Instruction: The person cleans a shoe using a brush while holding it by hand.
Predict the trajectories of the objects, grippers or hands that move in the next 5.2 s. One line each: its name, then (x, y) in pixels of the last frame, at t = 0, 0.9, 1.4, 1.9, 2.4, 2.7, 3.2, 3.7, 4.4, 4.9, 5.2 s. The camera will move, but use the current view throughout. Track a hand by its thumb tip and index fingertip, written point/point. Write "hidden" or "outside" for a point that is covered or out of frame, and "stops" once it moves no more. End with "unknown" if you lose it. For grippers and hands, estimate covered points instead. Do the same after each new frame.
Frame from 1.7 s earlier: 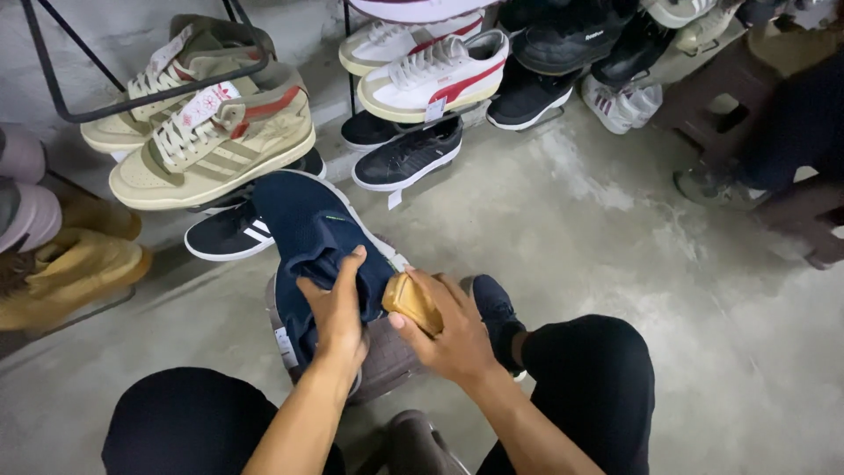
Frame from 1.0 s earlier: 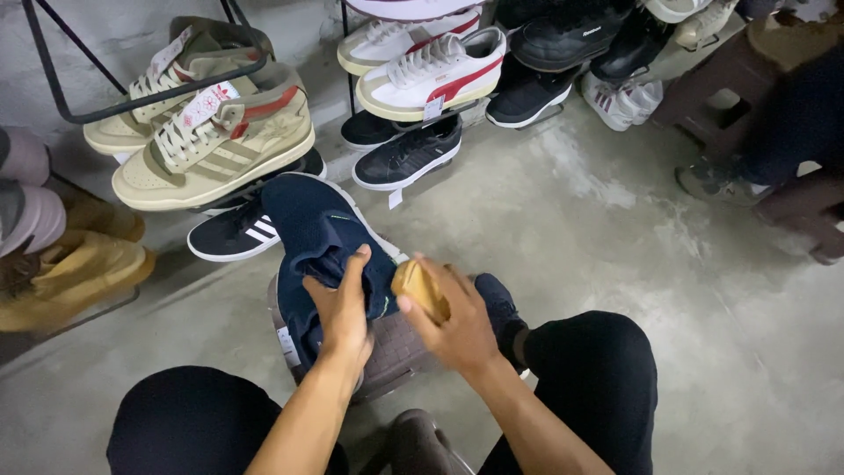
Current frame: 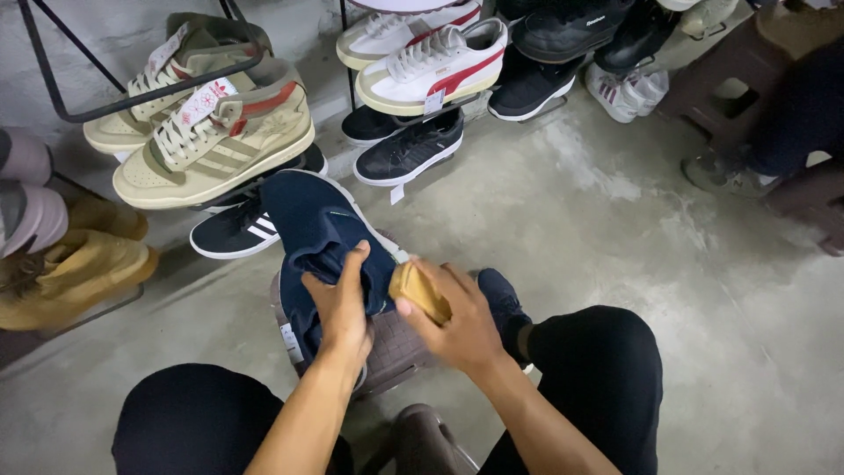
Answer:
wooden shoe brush: (418, 290) (421, 284) (428, 276) (431, 275) (432, 274) (419, 284) (416, 287) (423, 280) (423, 288) (430, 277) (437, 270)
left hand: (375, 229)/(317, 251) (376, 235)/(314, 256) (379, 239)/(334, 253) (385, 244)/(337, 257) (386, 236)/(334, 252) (363, 243)/(329, 245) (355, 243)/(313, 253) (360, 245)/(311, 255) (366, 240)/(315, 258) (373, 239)/(333, 255) (377, 236)/(340, 246)
right hand: (397, 303)/(412, 262) (401, 295)/(419, 257) (406, 285)/(422, 248) (406, 282)/(428, 245) (416, 277)/(434, 244) (406, 297)/(415, 254) (401, 298)/(416, 262) (412, 284)/(419, 256) (404, 295)/(422, 260) (412, 276)/(430, 247) (420, 271)/(436, 243)

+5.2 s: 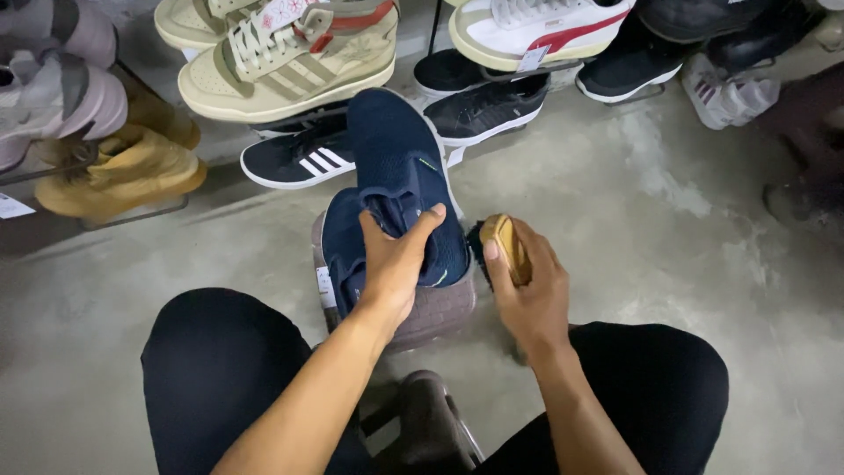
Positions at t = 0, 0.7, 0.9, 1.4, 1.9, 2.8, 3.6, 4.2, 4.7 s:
navy slip-on shoe: (402, 182) (429, 198) (430, 207) (441, 220) (441, 204) (412, 191) (400, 192) (400, 187) (419, 193)
wooden shoe brush: (504, 249) (488, 265) (473, 297) (487, 281) (498, 261) (477, 282) (470, 285) (477, 284) (500, 284)
left hand: (454, 199)/(404, 200) (452, 226)/(414, 204) (453, 232)/(412, 206) (452, 251)/(419, 219) (473, 239)/(428, 211) (453, 203)/(399, 208) (447, 195)/(387, 208) (448, 198)/(384, 208) (452, 209)/(399, 209)
right hand: (486, 247)/(509, 219) (471, 272)/(493, 233) (450, 312)/(472, 264) (466, 291)/(487, 248) (476, 266)/(501, 231) (450, 294)/(474, 247) (446, 294)/(473, 249) (452, 293)/(475, 249) (480, 294)/(500, 247)

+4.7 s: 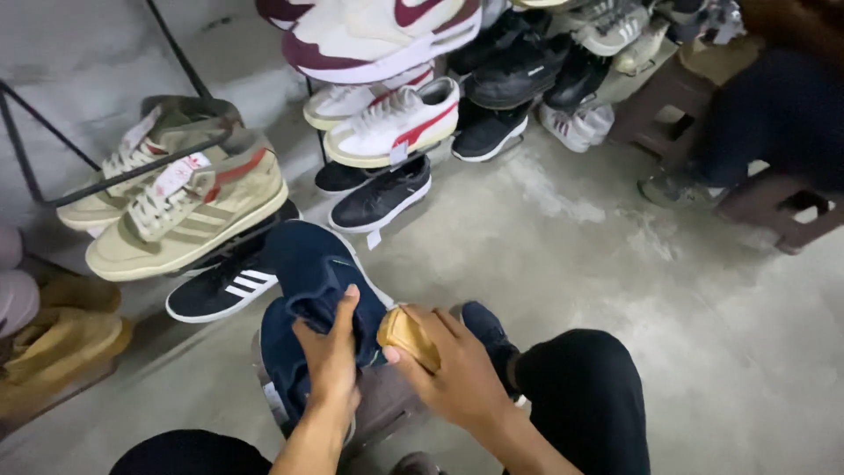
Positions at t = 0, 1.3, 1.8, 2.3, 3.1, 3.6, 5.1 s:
right hand: (390, 352)/(401, 307) (398, 345)/(408, 310) (396, 331)/(401, 302) (405, 335)/(410, 310) (395, 342)/(409, 302) (392, 347)/(398, 302) (393, 355)/(399, 309)

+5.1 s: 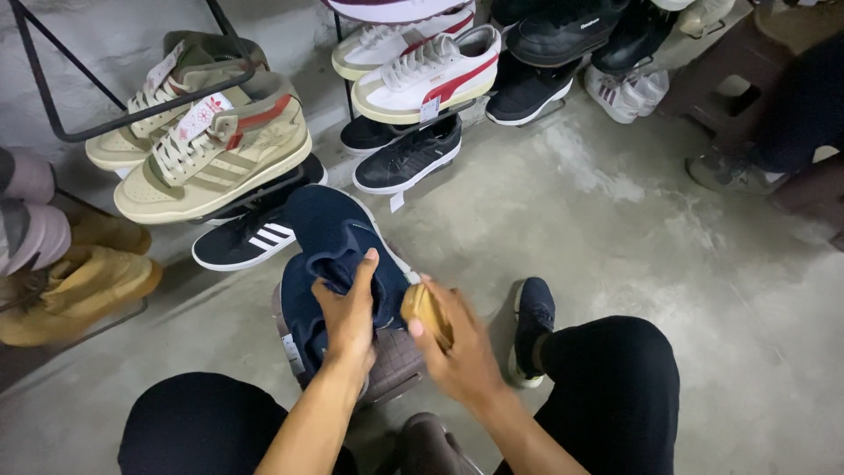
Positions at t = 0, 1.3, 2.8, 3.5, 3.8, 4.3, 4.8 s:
wooden shoe brush: (426, 314) (435, 307) (439, 300) (426, 315) (427, 315) (419, 326) (433, 303)
left hand: (369, 252)/(330, 266) (396, 257)/(335, 272) (383, 263)/(333, 267) (378, 261)/(333, 269) (377, 259)/(331, 269) (395, 247)/(329, 275) (386, 252)/(330, 272)
right hand: (412, 326)/(421, 280) (419, 310)/(434, 273) (426, 302)/(436, 268) (410, 325)/(423, 280) (411, 327)/(422, 282) (401, 335)/(413, 289) (421, 305)/(433, 268)

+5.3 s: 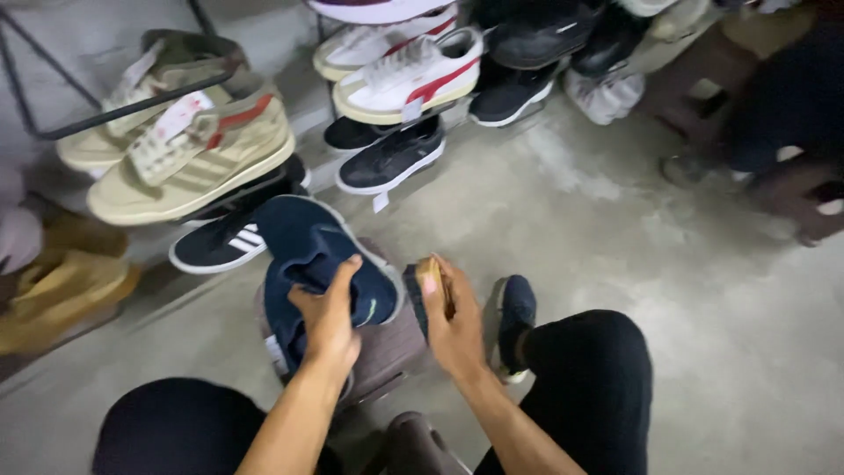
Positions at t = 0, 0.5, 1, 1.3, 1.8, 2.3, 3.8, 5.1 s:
navy slip-on shoe: (324, 255) (325, 247) (321, 253) (323, 257) (320, 253) (333, 250) (344, 254) (355, 257)
wooden shoe brush: (429, 292) (411, 313) (411, 303) (399, 320) (412, 301) (428, 296) (440, 305) (436, 306)
left hand: (366, 249)/(313, 272) (357, 248)/(312, 270) (356, 248)/(314, 275) (355, 252)/(316, 274) (355, 254)/(313, 270) (373, 257)/(317, 271) (388, 259)/(329, 274) (391, 258)/(342, 275)
right hand: (430, 278)/(433, 254) (398, 322)/(412, 279) (395, 311)/(413, 267) (384, 335)/(398, 286) (401, 308)/(411, 267) (417, 296)/(423, 266) (432, 310)/(437, 271) (424, 313)/(430, 272)

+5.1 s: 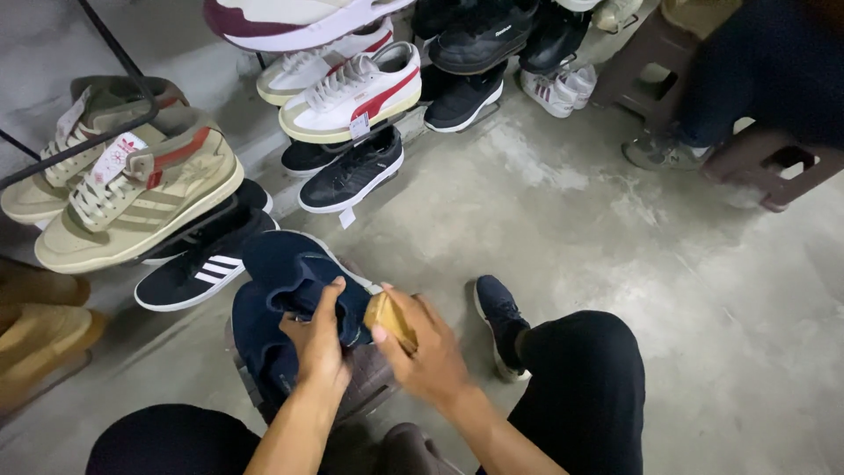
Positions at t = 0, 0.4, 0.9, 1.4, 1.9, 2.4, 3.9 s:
navy slip-on shoe: (306, 282) (301, 283) (297, 282) (295, 278) (293, 277) (286, 282) (329, 272)
wooden shoe brush: (390, 321) (387, 324) (383, 330) (393, 310) (392, 309) (373, 334) (390, 329)
left hand: (338, 279)/(298, 301) (335, 281)/(288, 306) (329, 280)/(292, 303) (327, 276)/(285, 296) (333, 267)/(293, 296) (329, 267)/(288, 297) (369, 274)/(343, 276)
right hand: (378, 330)/(383, 288) (376, 334)/(381, 291) (369, 342)/(375, 299) (379, 318)/(390, 278) (378, 313)/(390, 275) (358, 345)/(365, 300) (378, 340)/(384, 303)

